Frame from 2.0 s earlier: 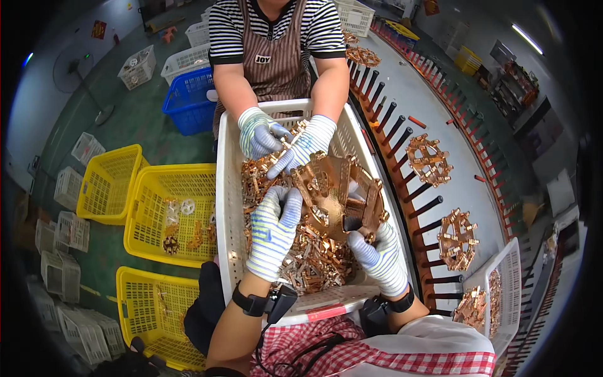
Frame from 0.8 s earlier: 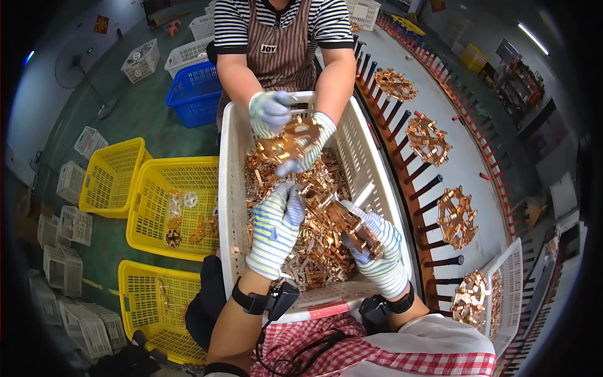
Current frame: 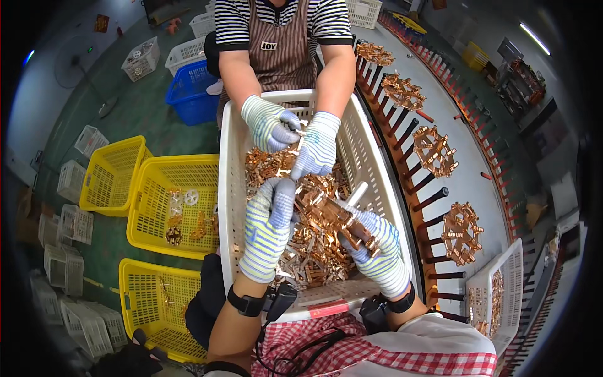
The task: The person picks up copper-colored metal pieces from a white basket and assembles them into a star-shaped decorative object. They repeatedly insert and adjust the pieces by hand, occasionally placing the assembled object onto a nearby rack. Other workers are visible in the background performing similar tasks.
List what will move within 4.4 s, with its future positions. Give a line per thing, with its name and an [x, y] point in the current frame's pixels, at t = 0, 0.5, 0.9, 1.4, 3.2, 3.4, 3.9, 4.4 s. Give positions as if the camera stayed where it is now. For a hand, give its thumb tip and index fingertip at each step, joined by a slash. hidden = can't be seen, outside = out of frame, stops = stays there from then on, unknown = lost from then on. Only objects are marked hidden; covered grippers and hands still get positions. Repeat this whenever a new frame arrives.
copper-colored wheel-shaped holder: [334, 215] [334, 220] [337, 222] [333, 218] [160, 322] [180, 353] hidden hidden
copper-colored wheel-shaped holder: hidden hidden hidden [474, 314] [494, 210] [530, 201] [428, 336] [379, 238]
left hand: [290, 183]/[297, 193] [290, 190]/[294, 197] [311, 199]/[308, 202] [311, 205]/[300, 206] [163, 348]/[168, 340] [165, 352]/[161, 346] [289, 316]/[266, 266] [325, 201]/[313, 180]
right hand: [346, 236]/[340, 205] [347, 236]/[344, 208] [359, 239]/[341, 207] [347, 235]/[339, 209] [481, 216]/[476, 209] [507, 220]/[502, 200] [424, 297]/[411, 262] [366, 248]/[368, 222]

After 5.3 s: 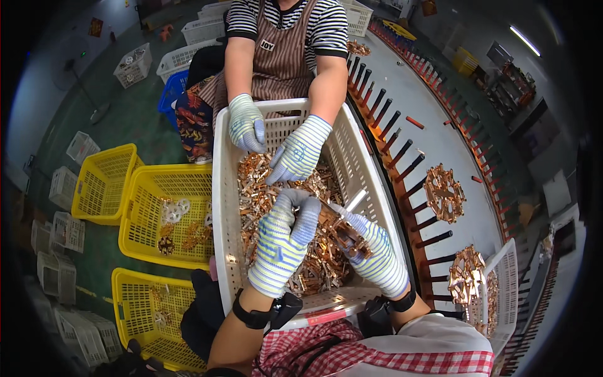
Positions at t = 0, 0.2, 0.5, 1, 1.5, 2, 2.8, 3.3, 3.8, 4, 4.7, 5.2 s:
copper-colored wheel-shaped holder: [334, 224] [348, 207] [343, 216] [352, 205] [351, 218] [361, 203] [352, 226] [379, 213] [345, 241] [374, 211] [360, 213] [341, 233]
left hand: [314, 203]/[306, 201] [316, 207]/[306, 205] [330, 217]/[324, 211] [349, 229]/[338, 223] [354, 240]/[343, 234] [326, 228]/[322, 212] [304, 210]/[311, 218] [293, 217]/[306, 234] [305, 216]/[297, 220] [290, 210]/[294, 220] [308, 223]/[299, 224] [315, 218]/[304, 221]
right hand: [347, 239]/[337, 209] [352, 234]/[351, 212] [351, 239]/[341, 203] [349, 229]/[350, 201] [344, 231]/[346, 206] [359, 237]/[359, 211] [353, 243]/[355, 227] [367, 234]/[386, 208] [351, 248]/[349, 220] [367, 232]/[372, 218] [358, 231]/[359, 211] [350, 236]/[349, 213]

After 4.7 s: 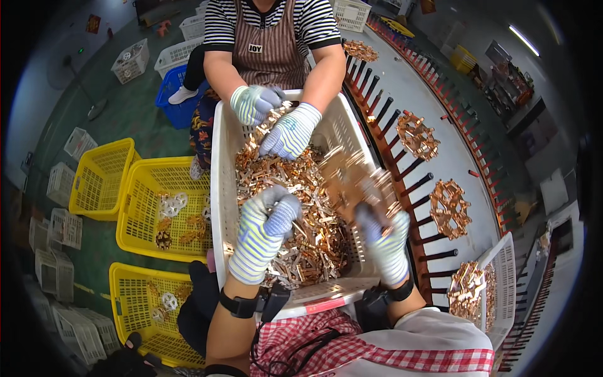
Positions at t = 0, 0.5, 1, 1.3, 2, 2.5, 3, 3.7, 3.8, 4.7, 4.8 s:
copper-colored wheel-shaped holder: [360, 191] [339, 210] [360, 207] [179, 261] hidden hidden hidden hidden hidden hidden hidden
copper-colored wheel-shaped holder: [467, 292] [467, 292] [467, 292] [467, 292] [413, 196] [373, 228] [383, 182] [382, 183] [381, 188] [367, 209] [362, 217]
left hand: [308, 203]/[299, 205] [316, 199]/[304, 202] [336, 213]/[328, 206] [179, 303]/[154, 280] [150, 323]/[148, 308] [350, 195]/[335, 197] [313, 179]/[319, 212] [323, 209]/[317, 203] [308, 196]/[306, 197] [325, 203]/[325, 203] [327, 204]/[322, 207]
right hand: [357, 214]/[359, 194] [349, 219]/[349, 196] [448, 224]/[421, 194] [452, 214]/[438, 210] [431, 223]/[419, 185] [383, 258]/[378, 217] [386, 208]/[388, 192] [388, 213]/[390, 189] [393, 215]/[395, 193] [369, 226]/[376, 205] [367, 232]/[373, 207]

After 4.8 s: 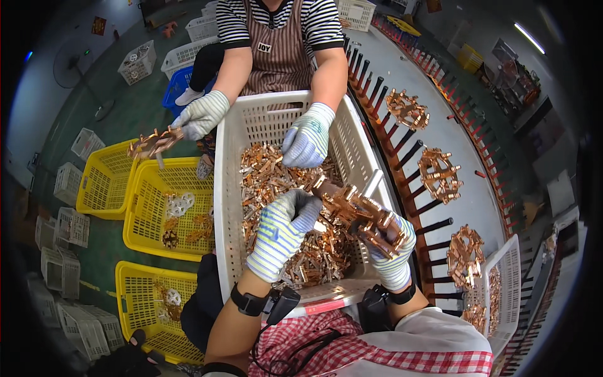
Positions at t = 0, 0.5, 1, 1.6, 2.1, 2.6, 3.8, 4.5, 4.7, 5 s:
copper-colored wheel-shaped holder: [356, 215] [353, 198] [371, 178] [345, 209] [360, 197] [355, 190] [345, 214] [183, 237] [141, 294] hidden
copper-colored wheel-shaped holder: hidden hidden hidden hidden hidden hidden [473, 279] [473, 279] [489, 220] [549, 211]
left hand: [320, 202]/[316, 205] [315, 198]/[303, 177] [347, 220]/[348, 213] [300, 194]/[301, 202] [269, 184]/[273, 191] [288, 193]/[293, 205] [330, 215]/[321, 210] [164, 277]/[153, 258] [145, 320]/[154, 316] [144, 318]/[140, 307]
right hand: [361, 230]/[368, 204] [361, 218]/[366, 204] [368, 214]/[368, 185] [349, 228]/[358, 207] [364, 215]/[371, 211] [364, 209]/[367, 193] [347, 230]/[345, 206] [461, 227]/[436, 220] [463, 224]/[459, 219] [480, 211]/[466, 191]

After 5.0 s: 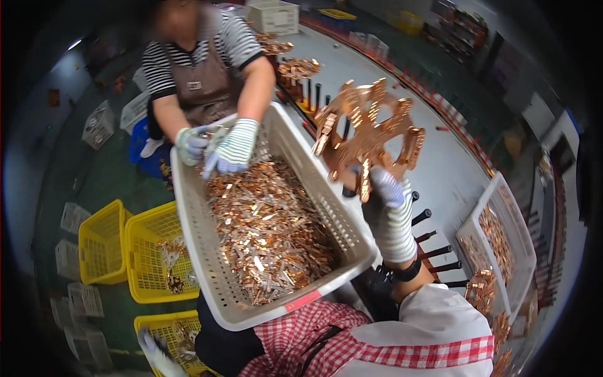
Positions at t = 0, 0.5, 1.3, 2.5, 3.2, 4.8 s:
copper-colored wheel-shaped holder: [367, 135] [151, 240] [196, 174] [189, 190] [191, 205] [174, 216]
left hand: [144, 334]/[143, 327] [217, 224]/[199, 196] [188, 207]/[197, 212] [195, 208]/[190, 204] [208, 212]/[202, 213] [208, 214]/[204, 193]
right hand: [382, 169]/[367, 153] [265, 237]/[267, 207] [279, 196]/[283, 177] [266, 212]/[267, 192] [261, 218]/[256, 198] [239, 232]/[250, 182]

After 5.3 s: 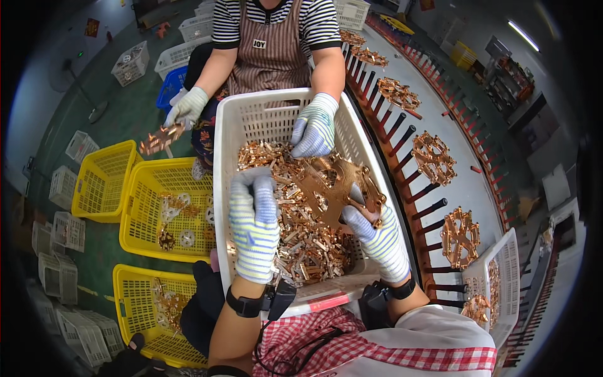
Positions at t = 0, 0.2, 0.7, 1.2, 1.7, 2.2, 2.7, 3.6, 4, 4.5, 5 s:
copper-colored wheel-shaped holder: [341, 191] [337, 201] [382, 180] [335, 216] [334, 208] [330, 206] [375, 194] hidden hidden hidden hidden
copper-colored wheel-shaped holder: hidden hidden hidden hidden hidden [472, 306] [472, 306] [475, 226] [470, 231] [390, 217] [355, 217]
left hand: [267, 181]/[272, 178] [283, 183]/[285, 188] [295, 191]/[303, 204] [293, 186]/[297, 187] [306, 199]/[305, 203] [327, 212]/[319, 212] [339, 216]/[318, 193] [173, 345]/[159, 342] [254, 309]/[233, 256] [354, 208]/[328, 171] [317, 199]/[309, 200]
right hand: [346, 212]/[345, 215] [343, 220]/[342, 208] [372, 211]/[378, 185] [345, 235]/[341, 199] [351, 221]/[351, 202] [343, 227]/[334, 194] [395, 200]/[386, 189] [474, 231]/[460, 219] [463, 245]/[446, 217] [383, 233]/[385, 197] [354, 235]/[356, 204]

